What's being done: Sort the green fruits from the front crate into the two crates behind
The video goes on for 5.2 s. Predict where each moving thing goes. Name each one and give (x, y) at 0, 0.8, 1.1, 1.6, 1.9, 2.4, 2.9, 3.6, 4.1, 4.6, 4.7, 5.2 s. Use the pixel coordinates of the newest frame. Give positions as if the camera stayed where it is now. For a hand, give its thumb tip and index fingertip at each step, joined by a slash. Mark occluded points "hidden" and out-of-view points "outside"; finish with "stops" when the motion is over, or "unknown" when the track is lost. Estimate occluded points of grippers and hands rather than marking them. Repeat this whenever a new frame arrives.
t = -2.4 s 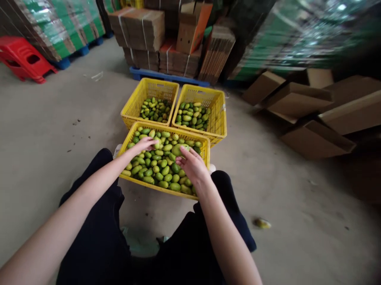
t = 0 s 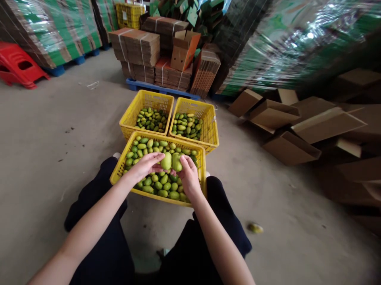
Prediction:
light green mango: (166, 161) (165, 153) (160, 157) (156, 160) (159, 162) (158, 164) (157, 166) (157, 163) (159, 164) (175, 162) (185, 158) (176, 160)
green mango with dark spot: (177, 162) (178, 156) (176, 166) (178, 169) (175, 169) (180, 169) (179, 166) (178, 168) (170, 169) (162, 171) (162, 166) (159, 159)
left hand: (166, 154)/(168, 157) (164, 155)/(165, 145) (159, 150)/(166, 148) (160, 148)/(164, 155) (161, 152)/(164, 155) (158, 153)/(163, 156) (159, 153)/(162, 148) (154, 149)/(159, 148) (153, 154)/(161, 146) (162, 163)/(163, 157) (161, 160)/(162, 154) (167, 166)/(165, 152)
right hand: (180, 156)/(180, 159) (175, 162)/(180, 154) (178, 158)/(173, 158) (186, 152)/(174, 164) (177, 155)/(172, 163) (182, 153)/(178, 163) (182, 157)/(179, 154) (186, 153)/(181, 158) (154, 164)/(159, 158) (173, 162)/(174, 154) (182, 157)/(182, 151) (168, 164)/(173, 154)

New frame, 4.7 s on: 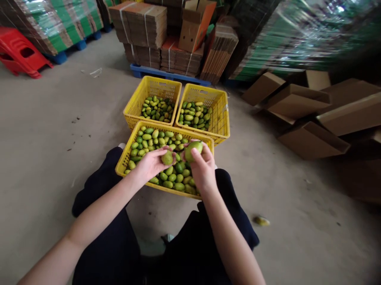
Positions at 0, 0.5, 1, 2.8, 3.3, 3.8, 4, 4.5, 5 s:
light green mango: (193, 150) (183, 152) (180, 151) (182, 151) (182, 158) (187, 158) (185, 157) (183, 156) (187, 147)
green mango with dark spot: (167, 158) (164, 151) (169, 149) (170, 146) (167, 150) (167, 146) (167, 149) (168, 149) (175, 146)
left hand: (167, 152)/(168, 145) (173, 158)/(171, 143) (175, 157)/(175, 144) (167, 144)/(173, 136) (166, 138)/(171, 142) (172, 148)/(170, 146) (167, 140)/(172, 147) (166, 146)/(170, 150) (176, 155)/(174, 139)
right hand: (190, 149)/(191, 143) (174, 156)/(180, 145) (173, 155)/(177, 144) (182, 153)/(187, 140) (184, 149)/(182, 153) (186, 148)/(188, 153) (188, 145)/(183, 151) (187, 150)/(184, 154) (181, 151)/(188, 139)

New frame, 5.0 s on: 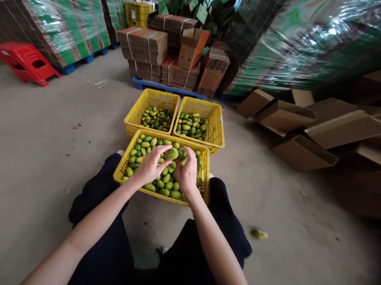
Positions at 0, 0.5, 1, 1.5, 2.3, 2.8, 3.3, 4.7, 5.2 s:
light green mango: (182, 154) (180, 156) (179, 159) (174, 163) (183, 166) (198, 185) (173, 227) hidden hidden
green mango with dark spot: (171, 154) (165, 150) (162, 156) (154, 161) (158, 213) hidden hidden hidden hidden
left hand: (171, 162)/(171, 147) (161, 150)/(167, 145) (160, 150)/(167, 149) (153, 152)/(156, 150) (163, 203)/(168, 207) (139, 138)/(139, 136) unknown
right hand: (176, 159)/(183, 148) (182, 156)/(180, 151) (185, 150)/(177, 150) (176, 155)/(175, 155) (189, 155)/(185, 153) (200, 177)/(196, 173) (170, 208)/(168, 201) (187, 174)/(186, 174) (184, 183)/(185, 177)

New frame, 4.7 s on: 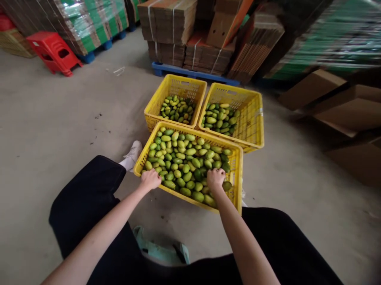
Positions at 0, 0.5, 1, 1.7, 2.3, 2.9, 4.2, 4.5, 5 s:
yellowish green mango: hidden hidden (240, 197) (227, 196) (221, 192) (223, 191) (230, 163) (226, 161) (233, 154)
darker green mango: hidden hidden hidden hidden (193, 160) (206, 166) (212, 159) (207, 156) (214, 144)
left hand: (159, 175)/(156, 179) (158, 175)/(156, 179) (160, 176)/(159, 177) (171, 160)/(172, 162) (191, 158)/(200, 160) (208, 184)/(209, 153) (218, 156)/(209, 156) (212, 160)/(206, 152) (215, 155)/(214, 135)
right hand: (212, 175)/(210, 174) (207, 185)/(208, 177) (240, 186)/(238, 188) (231, 188)/(228, 188) (217, 195)/(220, 188) (206, 196)/(221, 176) (233, 163)/(224, 156) (225, 161)/(221, 152) (232, 160)/(236, 143)

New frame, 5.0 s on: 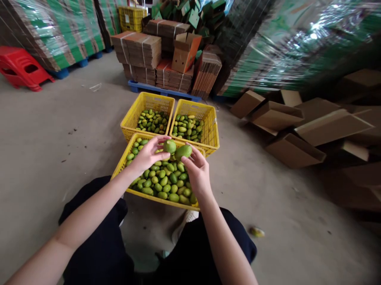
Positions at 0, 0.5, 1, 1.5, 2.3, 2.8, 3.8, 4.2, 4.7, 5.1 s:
yellowish green mango: (183, 153) (189, 162) (186, 164) (182, 164) (181, 164) (180, 167) (177, 160) (176, 158) (183, 154) (183, 154)
darker green mango: (170, 147) (165, 152) (163, 157) (162, 159) (159, 161) (159, 158) (162, 154) (161, 153) (167, 150) (171, 150)
left hand: (171, 155)/(170, 140) (171, 138)/(174, 148) (170, 144)/(171, 152) (161, 145)/(167, 152) (162, 147)/(165, 153) (165, 148)/(165, 153) (162, 146)/(167, 155) (161, 146)/(165, 155) (172, 156)/(170, 143) (174, 157)/(175, 145)
right hand: (182, 157)/(185, 145) (191, 149)/(187, 157) (188, 148)/(183, 154) (185, 148)/(177, 154) (186, 147)/(179, 156) (179, 151)/(177, 158) (179, 151)/(176, 155) (177, 155)/(177, 149) (178, 158)/(183, 144) (181, 159)/(182, 145)

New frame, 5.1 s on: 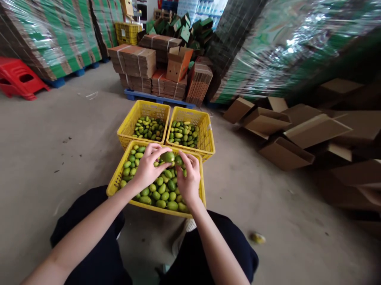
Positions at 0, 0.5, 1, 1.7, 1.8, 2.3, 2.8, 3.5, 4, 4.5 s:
yellowish green mango: (180, 161) (178, 157) (176, 163) (167, 162) (165, 161) (160, 161) (166, 158) (166, 156) (158, 158) (158, 154)
darker green mango: (168, 157) (159, 150) (150, 158) (157, 170) (159, 171) (186, 160) (180, 161) (180, 159) (180, 163) (179, 157)
left hand: (171, 165)/(172, 152) (155, 147)/(159, 146) (150, 149)/(154, 152) (156, 158)/(165, 156) (159, 158)/(169, 156) (155, 151)/(166, 155) (172, 164)/(170, 154) (169, 157)/(169, 151) (158, 151)/(164, 149) (154, 146)/(158, 139)
right hand: (179, 166)/(178, 152) (179, 163)/(179, 156) (177, 157)/(175, 154) (150, 173)/(153, 163) (152, 172)/(157, 163) (184, 155)/(183, 157) (175, 164)/(180, 155) (177, 161)/(183, 157) (183, 158)/(181, 156) (190, 149)/(184, 148)

